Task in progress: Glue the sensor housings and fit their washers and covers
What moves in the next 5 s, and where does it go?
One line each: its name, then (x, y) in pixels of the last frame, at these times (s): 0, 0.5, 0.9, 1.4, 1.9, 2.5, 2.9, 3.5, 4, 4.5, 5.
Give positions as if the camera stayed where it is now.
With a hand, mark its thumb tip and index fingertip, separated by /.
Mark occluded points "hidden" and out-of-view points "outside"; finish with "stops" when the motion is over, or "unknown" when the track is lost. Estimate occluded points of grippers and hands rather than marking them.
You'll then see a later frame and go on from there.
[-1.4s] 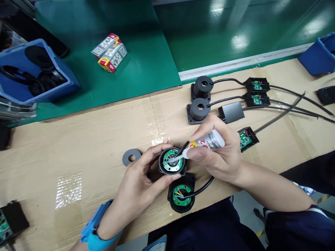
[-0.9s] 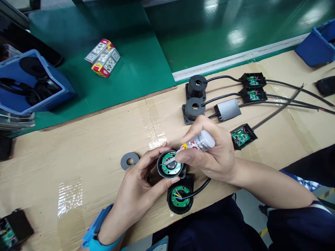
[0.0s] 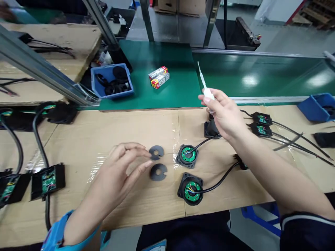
small white glue bottle: (209, 98) (182, 92) stops
dark slotted cover disc: (158, 172) (159, 172) (167, 196) (186, 196) (196, 193) (198, 187) (197, 190) (196, 190) (193, 189) (193, 188) (192, 191)
left hand: (151, 162)/(151, 156) (156, 175)/(157, 174) (177, 212)/(164, 203) (196, 202)/(186, 202) (198, 208)/(199, 189) (204, 201)/(205, 182) (200, 206)/(201, 181) (189, 188)/(204, 185) (187, 187)/(203, 186) (190, 188)/(204, 184) (188, 172)/(191, 158)
right hand: (200, 99)/(202, 93) (175, 96)/(179, 85) (215, 176)/(213, 170) (214, 189)/(215, 189) (212, 187)/(214, 187) (213, 194)/(214, 187) (201, 209)/(201, 194) (202, 203)/(200, 194) (205, 207)/(201, 195) (209, 209)/(201, 194) (211, 212)/(200, 196)

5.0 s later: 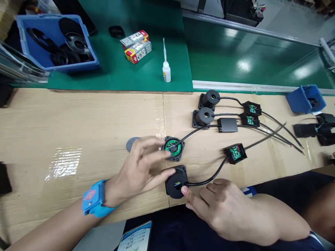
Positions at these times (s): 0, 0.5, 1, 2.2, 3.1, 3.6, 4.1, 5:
black sensor housing with cable and lidded box: (173, 148) (167, 151) (166, 148) (160, 144) (160, 144) (162, 143) (163, 145) (162, 146)
dark slotted cover disc: (132, 144) (132, 144) (132, 144) hidden (141, 147) (160, 144) stops
left hand: (172, 168)/(175, 153) (173, 157)/(169, 145) (169, 156)/(168, 154) (162, 163)/(154, 123) (142, 152)/(141, 133) (166, 151)/(163, 131) (164, 154)/(167, 139) (160, 154)/(167, 153)
right hand: (195, 205)/(184, 191) (196, 205)/(183, 191) (197, 200)/(184, 191) (187, 194)/(183, 188) (190, 190)/(186, 189) (189, 188)/(184, 190) (193, 185)/(187, 189) (197, 202)/(184, 191)

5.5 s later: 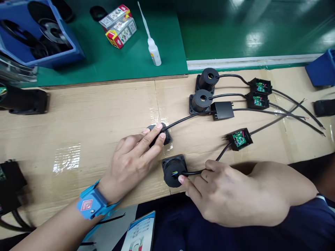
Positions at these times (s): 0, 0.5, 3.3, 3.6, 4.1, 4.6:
left hand: (153, 145)/(164, 137) (156, 145)/(165, 139) (154, 147)/(170, 132) (156, 147)/(169, 133) (159, 147)/(172, 134) (160, 145)/(170, 136)

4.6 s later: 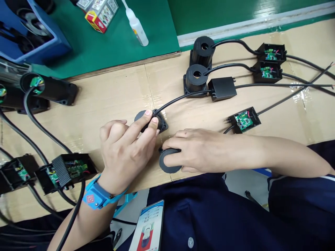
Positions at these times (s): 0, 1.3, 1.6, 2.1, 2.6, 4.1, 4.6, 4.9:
black sensor housing with cable and lidded box: (150, 121) (152, 122) (153, 125) (155, 128) (154, 131) stops
dark slotted cover disc: (144, 121) (144, 120) (144, 121) (145, 120) (143, 121) (147, 124) (144, 125) (142, 128)
left hand: (154, 131)/(162, 120) (151, 130)/(161, 121) (152, 130)/(154, 128) (155, 127)/(147, 126) (154, 129)/(145, 129) (157, 132)/(151, 132) (154, 139)/(140, 133) (144, 143)/(145, 137)
right hand: (181, 167)/(172, 163) (182, 174)/(172, 165) (168, 127)/(180, 128) (170, 111)/(181, 115) (171, 110)/(179, 113) (170, 115)/(174, 118) (171, 117)/(176, 121) (171, 120)/(176, 122)

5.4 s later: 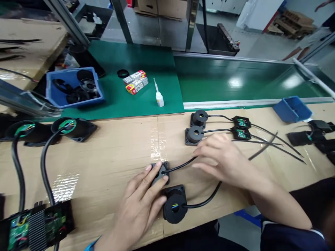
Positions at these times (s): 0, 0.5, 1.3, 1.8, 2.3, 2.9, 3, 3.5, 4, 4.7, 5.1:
black sensor housing with cable and lidded box: (159, 174) (156, 174) (171, 133) (187, 126) (185, 123) (185, 123) (185, 123) (185, 123) (188, 119) (197, 116) (220, 114)
black sensor housing with cable and open box: (174, 204) (162, 204) (173, 152) (187, 141) (188, 141) (186, 140) (187, 141) (190, 135) (186, 134) (193, 131) (220, 125)
dark slotted cover disc: (175, 208) (161, 207) (170, 151) (192, 143) (191, 140) (191, 138) (192, 137) (192, 134) (192, 131) (193, 129) (222, 123)
dark slotted cover disc: (157, 174) (155, 172) (169, 130) (178, 125) (187, 121) (187, 121) (187, 121) (187, 121) (194, 115) (202, 113) (232, 112)
pair of capped black sensor housings with cables: (196, 128) (196, 128) (196, 128) (196, 128) (196, 128) (196, 128) (196, 128) (196, 128) (201, 126) (211, 126) (233, 127)
left hand: (161, 199)/(166, 181) (168, 202)/(167, 186) (177, 159)/(168, 125) (197, 157)/(194, 110) (183, 150)/(191, 144) (185, 146)/(188, 140) (186, 147)/(188, 139) (183, 147)/(195, 128) (196, 143)/(184, 110) (196, 145)/(191, 113) (223, 137)/(222, 114)
right hand: (194, 165)/(195, 159) (229, 173)/(226, 143) (275, 138)/(272, 132) (254, 140)/(258, 127) (251, 144)/(258, 128) (252, 142)/(256, 127) (252, 142)/(256, 127) (252, 142)/(259, 125) (262, 142)/(263, 144) (280, 168)/(277, 169) (297, 179)/(294, 178)

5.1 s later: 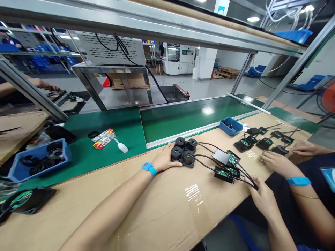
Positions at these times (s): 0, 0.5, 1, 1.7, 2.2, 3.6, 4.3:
black sensor housing with cable and lidded box: (180, 144) (195, 136) stops
black sensor housing with cable and open box: (177, 153) (190, 144) stops
dark slotted cover disc: (176, 152) hidden hidden hidden hidden (187, 142) hidden
dark slotted cover disc: (180, 142) hidden hidden hidden hidden (190, 135) hidden
pair of capped black sensor housings with cables: (189, 152) (202, 144) stops
pair of open black sensor housings with cables: hidden hidden outside outside outside (132, 206) (138, 199)
left hand: (182, 163)/(179, 144) (187, 158)/(186, 149) outside outside (20, 204)/(30, 195) (138, 237)/(125, 191) (54, 162)/(51, 156)

